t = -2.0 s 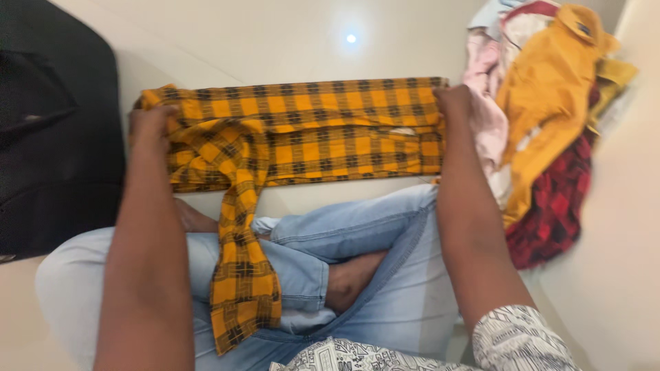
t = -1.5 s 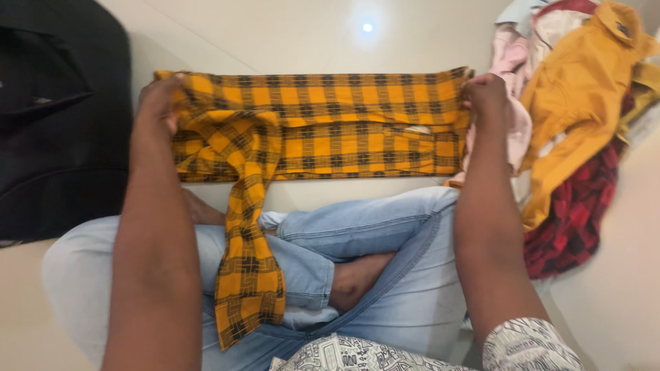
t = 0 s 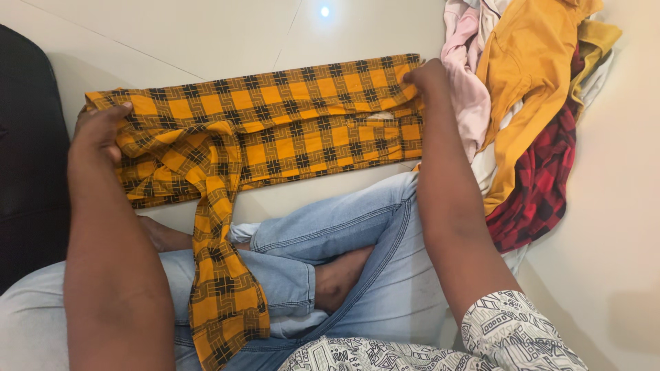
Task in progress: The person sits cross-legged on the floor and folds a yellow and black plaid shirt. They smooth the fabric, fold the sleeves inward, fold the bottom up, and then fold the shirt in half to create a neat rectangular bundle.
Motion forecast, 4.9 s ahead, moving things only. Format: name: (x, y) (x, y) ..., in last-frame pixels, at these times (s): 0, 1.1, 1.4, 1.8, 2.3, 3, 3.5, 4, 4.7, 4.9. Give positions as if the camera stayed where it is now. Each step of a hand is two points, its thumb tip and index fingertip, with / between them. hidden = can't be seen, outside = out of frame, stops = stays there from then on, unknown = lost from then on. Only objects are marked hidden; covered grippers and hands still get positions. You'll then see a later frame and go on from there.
left hand: (125, 107)/(112, 108) (129, 109)/(120, 110) (126, 105)/(121, 101) (121, 105)/(118, 103) (139, 110)/(125, 101) (106, 107)/(72, 78) (171, 90)/(168, 73) (155, 89)/(116, 68) (189, 83)/(155, 61) (166, 98)/(146, 75)
right hand: (404, 80)/(414, 75) (407, 86)/(422, 92) (417, 67)/(419, 70) (418, 65)/(420, 63) (409, 71)/(419, 53) (408, 79)/(412, 57) (356, 72)/(363, 56) (314, 94)/(322, 65) (357, 71)/(371, 44) (285, 158)/(278, 143)

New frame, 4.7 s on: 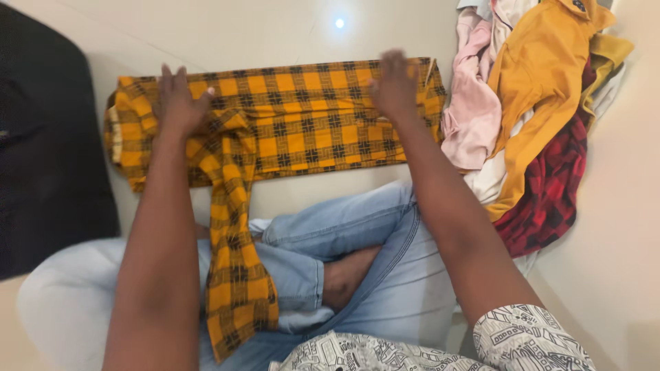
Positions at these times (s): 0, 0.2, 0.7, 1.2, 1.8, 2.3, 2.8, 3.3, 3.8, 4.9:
yellow and black plaid shirt: (273, 126) (274, 134) (270, 149) (270, 135) (266, 147) (270, 143) (270, 143) (268, 143) (265, 146) (280, 132)
left hand: (211, 90)/(181, 69) (191, 102)/(173, 81) (186, 192)/(174, 172) (258, 187)/(252, 163) (256, 184)/(258, 145) (254, 187)/(262, 165) (248, 171)/(256, 165) (266, 184)/(274, 175) (278, 208)/(279, 185) (184, 131)/(178, 123)
right hand: (369, 80)/(383, 55) (298, 161)/(292, 147) (252, 318)/(234, 324) (292, 161)/(282, 144) (314, 185)/(283, 161) (308, 186)/(291, 187) (309, 187)/(299, 179) (302, 172)/(306, 162) (290, 192)/(296, 176) (398, 65)/(399, 62)

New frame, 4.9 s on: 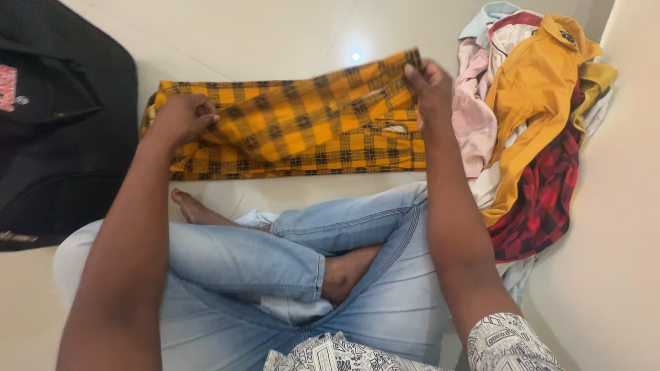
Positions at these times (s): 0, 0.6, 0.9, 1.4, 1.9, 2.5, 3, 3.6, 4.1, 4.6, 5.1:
yellow and black plaid shirt: (297, 126) (292, 125) (290, 127) (286, 125) (291, 126) (295, 123) (281, 125) (286, 120) (285, 117) (284, 127) (288, 125)
left hand: (213, 121)/(208, 115) (190, 98)/(185, 97) (184, 99)/(180, 102) (185, 85)/(180, 79) (264, 114)/(243, 90) (289, 116)/(270, 87) (207, 88)/(180, 77) (274, 108)/(254, 85) (272, 106)/(251, 84) (273, 114)/(246, 93) (293, 132)/(273, 106)
right hand: (405, 70)/(407, 68) (415, 84)/(418, 82) (417, 86)/(419, 84) (425, 74)/(429, 70) (345, 112)/(361, 88) (332, 117)/(340, 90) (327, 114)/(335, 87) (391, 92)/(402, 68) (385, 115)/(389, 89) (405, 97)/(415, 82) (446, 101)/(443, 108)

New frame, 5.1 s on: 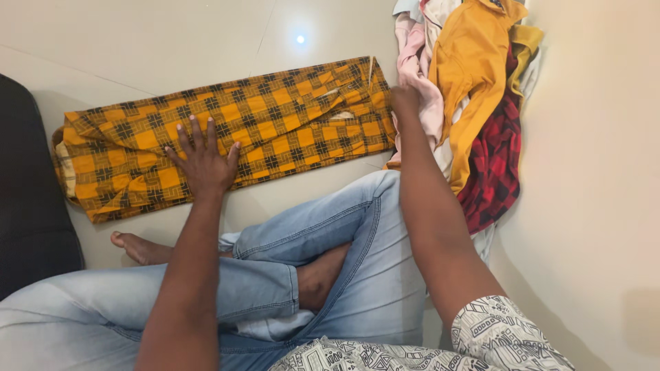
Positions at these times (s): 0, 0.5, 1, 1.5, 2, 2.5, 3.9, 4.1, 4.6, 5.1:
yellow and black plaid shirt: (229, 138) (227, 140) (224, 139) (186, 148) (186, 145) (194, 147) stops
left hand: (236, 144)/(208, 119) (235, 145)/(207, 121) (251, 136)/(223, 111) (211, 117)/(247, 105) (222, 130)/(232, 123) (229, 134)/(240, 129) (267, 141)/(242, 116) (241, 136)/(200, 126) (237, 132)/(206, 126) (243, 124)/(232, 126)
right hand: (392, 86)/(391, 93) (353, 91)/(358, 87) (355, 90)/(360, 78) (251, 107)/(249, 102) (301, 87)/(302, 77) (286, 97)/(296, 75) (291, 103)/(298, 78) (281, 114)/(285, 90) stops

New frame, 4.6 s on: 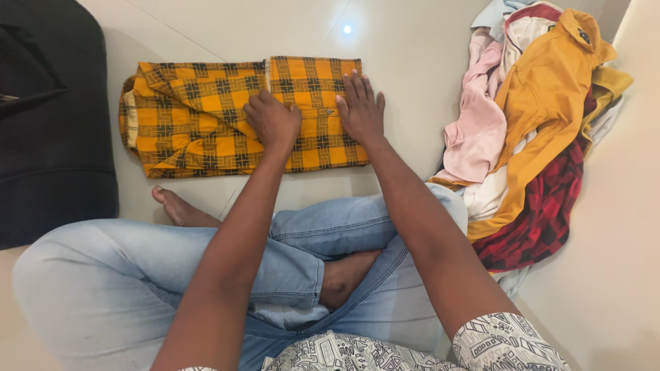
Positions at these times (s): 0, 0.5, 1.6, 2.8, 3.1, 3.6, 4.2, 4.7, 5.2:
yellow and black plaid shirt: (245, 116) (247, 117) (242, 118) (242, 119) (245, 117) (332, 122) (323, 120) (324, 117) (315, 91)
left hand: (293, 107)/(264, 95) (301, 101)/(289, 100) (283, 144)/(274, 141) (309, 125)/(292, 96) (311, 121)/(288, 88) (325, 116)/(310, 99) (268, 96)/(278, 98) (296, 106)/(282, 87) (275, 82)/(291, 66)
right hand: (340, 99)/(348, 76) (341, 96)/(347, 77) (336, 102)/(349, 79) (324, 119)/(331, 91) (359, 96)/(369, 101) (434, 100)/(435, 98) (290, 104)/(300, 96) (356, 103)/(381, 92) (344, 126)/(323, 99)

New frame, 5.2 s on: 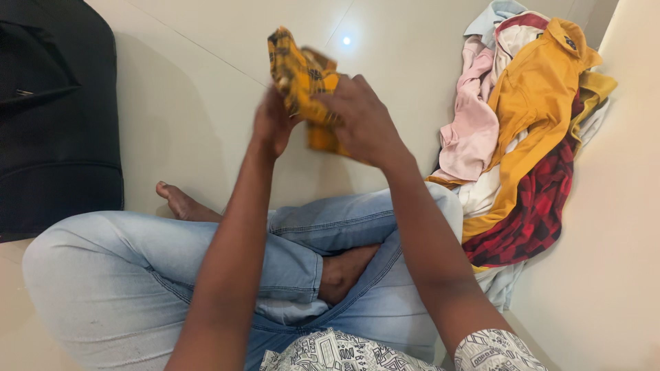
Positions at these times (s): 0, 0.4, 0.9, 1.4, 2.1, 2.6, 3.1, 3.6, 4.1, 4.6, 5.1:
yellow and black plaid shirt: (311, 93) (314, 133) (313, 136) (309, 127) (311, 130) (309, 134) (314, 137) stops
left hand: (274, 85)/(289, 70) (268, 94)/(281, 96) (267, 100)/(257, 98) (260, 117)/(250, 117) (265, 142)/(256, 148) (261, 133)/(254, 139) (306, 109)/(309, 90) (317, 100)/(316, 94) (316, 113)/(316, 107) (314, 111)/(309, 88) (311, 112)/(267, 88)
right hand: (339, 125)/(318, 99) (299, 201)/(290, 183) (357, 109)/(366, 102) (355, 133)/(365, 133) (357, 137)/(365, 138) (359, 135)/(364, 133) (336, 120)/(350, 112) (323, 127)/(328, 118) (332, 105)/(334, 96) (324, 110)/(325, 100) (339, 110)/(356, 87)

